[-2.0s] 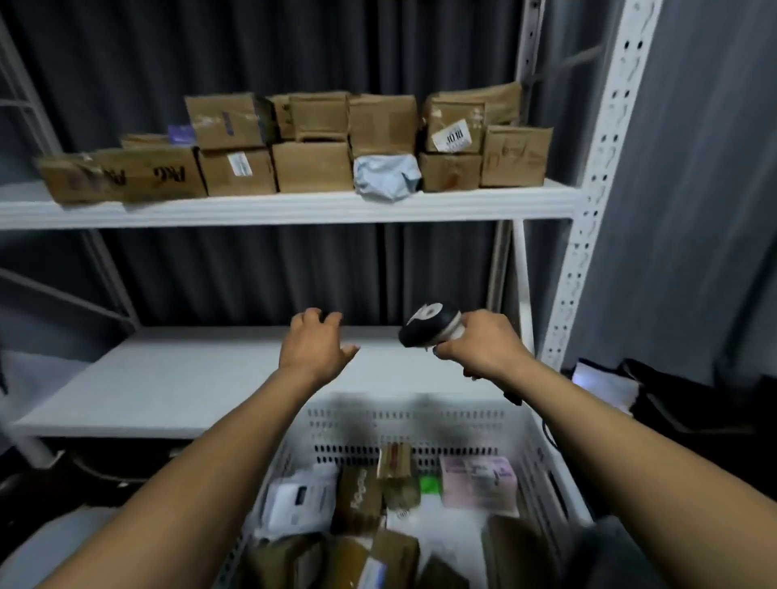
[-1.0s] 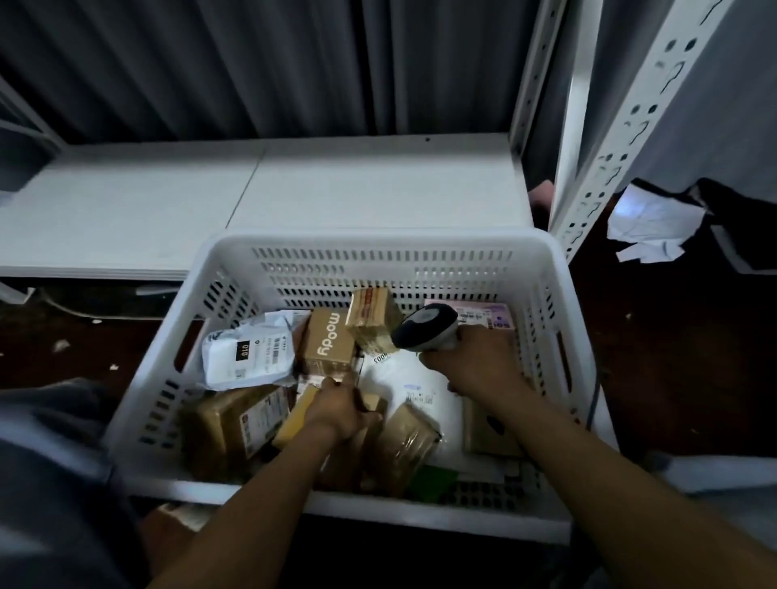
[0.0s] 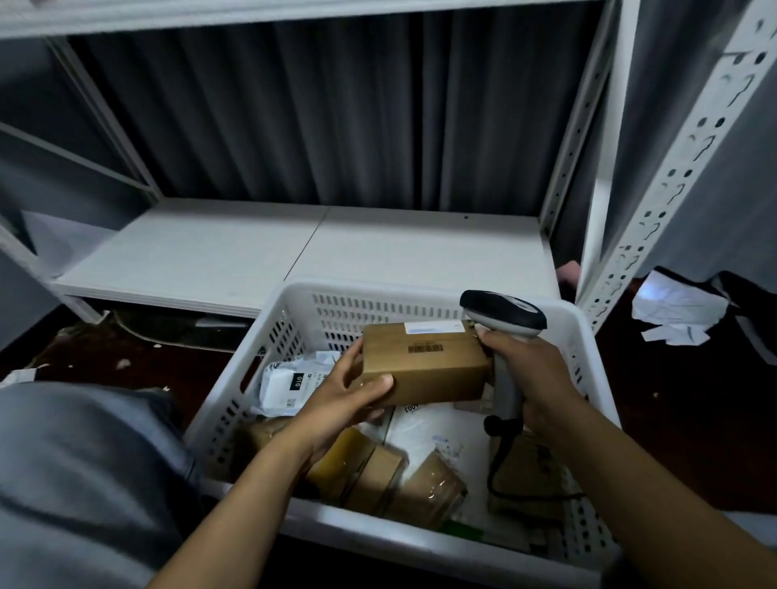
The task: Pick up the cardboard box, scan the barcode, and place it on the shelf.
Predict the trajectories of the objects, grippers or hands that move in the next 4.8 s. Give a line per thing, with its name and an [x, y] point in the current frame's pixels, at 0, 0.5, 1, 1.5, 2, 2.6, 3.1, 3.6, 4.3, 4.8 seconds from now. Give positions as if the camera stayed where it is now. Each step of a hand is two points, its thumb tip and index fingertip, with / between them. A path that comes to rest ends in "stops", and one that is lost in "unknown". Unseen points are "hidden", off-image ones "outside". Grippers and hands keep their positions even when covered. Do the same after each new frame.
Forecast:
black and grey barcode scanner: [503, 318] [490, 319] [476, 331] [473, 327] [461, 328] [475, 325] [471, 313] [487, 283] [274, 54] outside
cardboard box marked 4-2: [425, 362] [411, 364] [403, 380] [397, 371] [357, 351] [346, 340] [365, 342] [392, 345] [71, 117] outside
left hand: [395, 380]/[371, 336] [386, 401]/[364, 337] [381, 391]/[377, 358] [359, 358]/[366, 353] [343, 375]/[311, 339] [335, 365]/[300, 332] [346, 357]/[314, 328] [346, 322]/[355, 324] [69, 134]/[69, 128] outside
right hand: [477, 330]/[479, 326] [465, 333]/[469, 330] [454, 347]/[460, 343] [448, 347]/[455, 341] [462, 362]/[470, 369] [481, 357]/[487, 363] [474, 346]/[473, 351] [459, 309]/[466, 300] [237, 96]/[256, 116] outside

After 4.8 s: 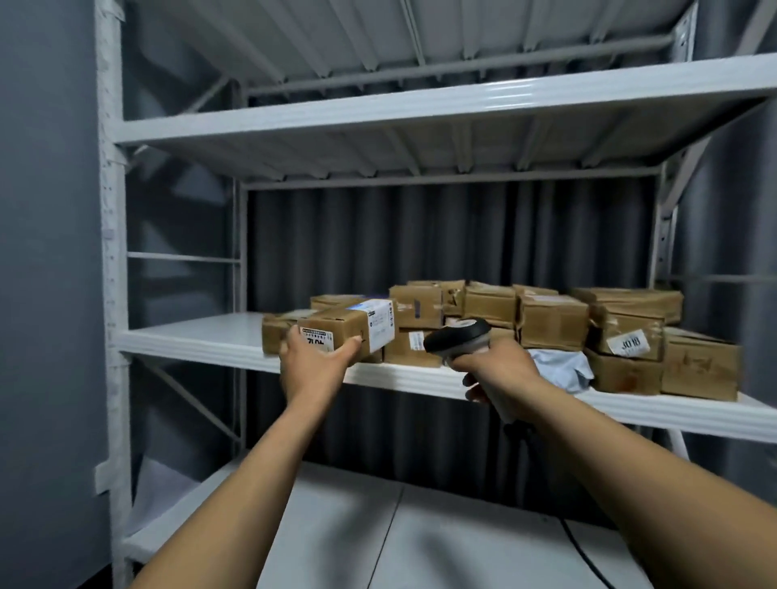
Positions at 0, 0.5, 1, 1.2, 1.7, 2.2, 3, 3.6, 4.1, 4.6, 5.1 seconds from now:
black and grey barcode scanner: [459, 340] [441, 301] [444, 305] [446, 305] [497, 338] [638, 587] outside outside outside outside outside
cardboard box marked 4-2: [348, 329] [347, 300] [359, 301] [359, 302] stops
left hand: [356, 335]/[308, 326] [351, 299]/[313, 280] [354, 309]/[349, 280] [357, 311]/[352, 283] [400, 358]/[395, 321] outside/[492, 529] outside outside outside outside outside
right hand: [449, 362]/[453, 360] [433, 316]/[441, 320] [436, 319]/[443, 324] [435, 318]/[446, 324] [491, 358]/[498, 358] outside outside outside outside outside outside

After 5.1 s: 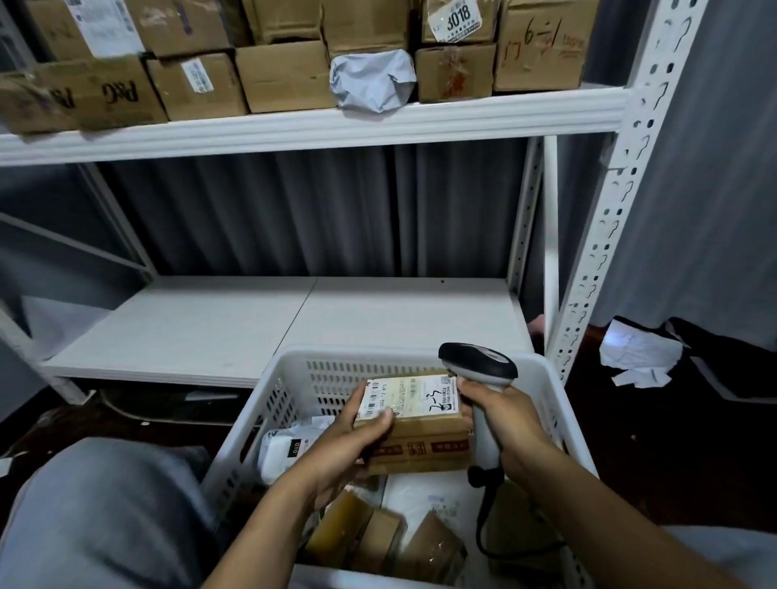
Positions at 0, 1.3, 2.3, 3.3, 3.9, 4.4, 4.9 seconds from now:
black and grey barcode scanner: [478, 366] [425, 387] [437, 360] [225, 84] outside [114, 15] [109, 5]
cardboard box with red-printed tape: [414, 423] [344, 409] [353, 388] [189, 179] outside outside outside
left hand: [402, 414]/[372, 374] [344, 419]/[304, 391] [347, 368]/[313, 377] [118, 209]/[107, 161] outside [10, 25]/outside [9, 29]/outside
right hand: [458, 381]/[455, 383] [434, 416]/[444, 421] [441, 391]/[438, 395] [191, 115]/[212, 119] [54, 36]/[59, 33] [112, 48]/[124, 52] [104, 43]/[117, 47]

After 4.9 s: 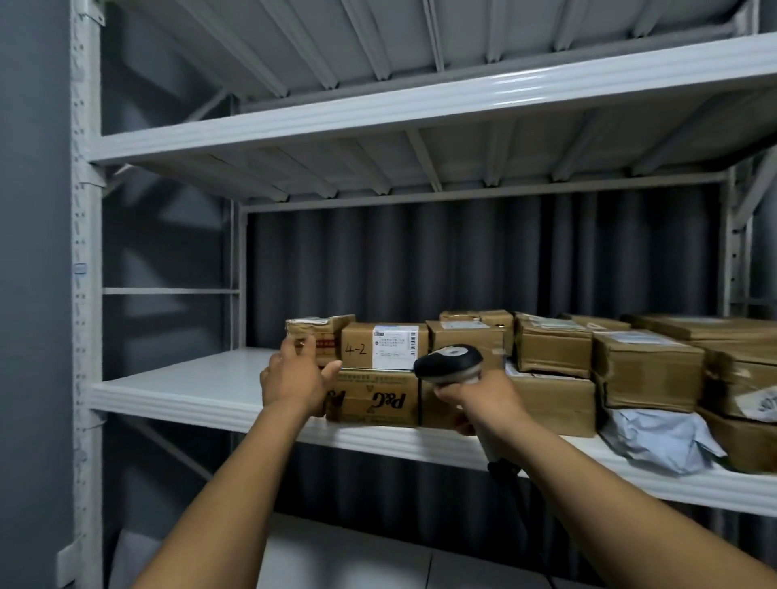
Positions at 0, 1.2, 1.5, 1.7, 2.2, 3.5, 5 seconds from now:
black and grey barcode scanner: [449, 366] outside outside outside outside outside outside
cardboard box with red-printed tape: [318, 338] hidden hidden hidden hidden hidden [462, 405]
left hand: [338, 357]/[310, 335] outside outside outside outside outside outside
right hand: [436, 393]/[444, 395] outside outside outside outside outside outside

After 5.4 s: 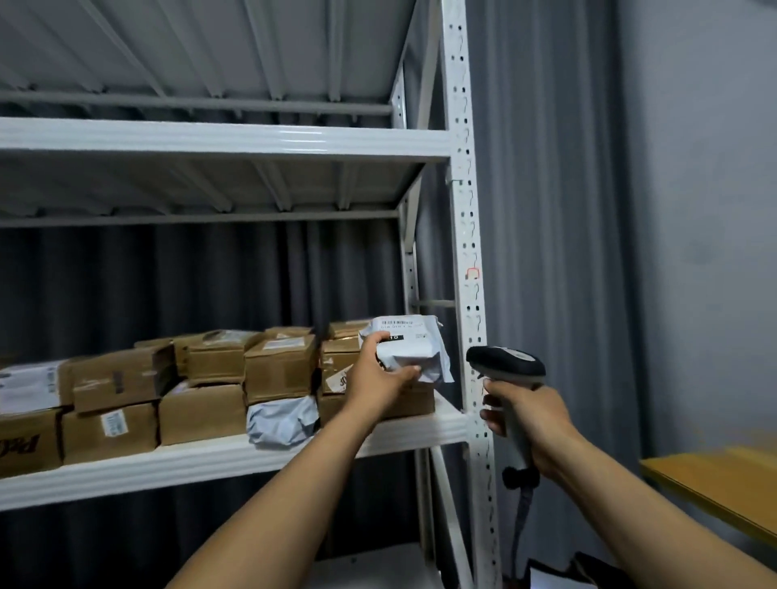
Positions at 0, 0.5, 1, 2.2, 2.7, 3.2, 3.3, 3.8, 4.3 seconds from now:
black and grey barcode scanner: [506, 367] [479, 353] [474, 371] outside outside outside outside outside outside
left hand: [419, 368]/[396, 335] [409, 347]/[384, 330] [408, 350]/[384, 335] outside outside outside outside outside outside
right hand: [483, 383]/[482, 385] [462, 372]/[465, 375] [460, 392]/[463, 392] outside outside outside outside outside outside

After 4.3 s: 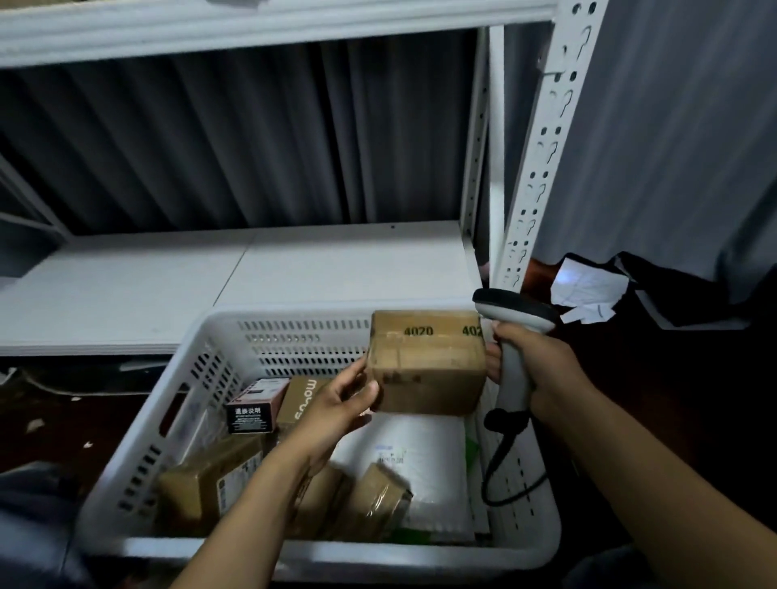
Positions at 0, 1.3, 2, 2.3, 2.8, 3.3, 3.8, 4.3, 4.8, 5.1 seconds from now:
black and grey barcode scanner: [515, 313] [431, 334] [444, 332] [436, 320] [435, 267] outside outside outside outside outside
cardboard box with 4020 tape: [427, 361] [341, 362] [321, 362] [327, 357] [285, 274] outside outside outside outside outside
left hand: [377, 380]/[370, 352] [306, 365]/[303, 342] [282, 368]/[286, 338] [283, 351]/[290, 334] [231, 235]/[248, 264] outside outside outside outside outside
right hand: [489, 327]/[488, 339] [434, 365]/[437, 358] [449, 365]/[456, 352] [445, 355]/[451, 345] [418, 308]/[424, 310] outside outside outside outside outside

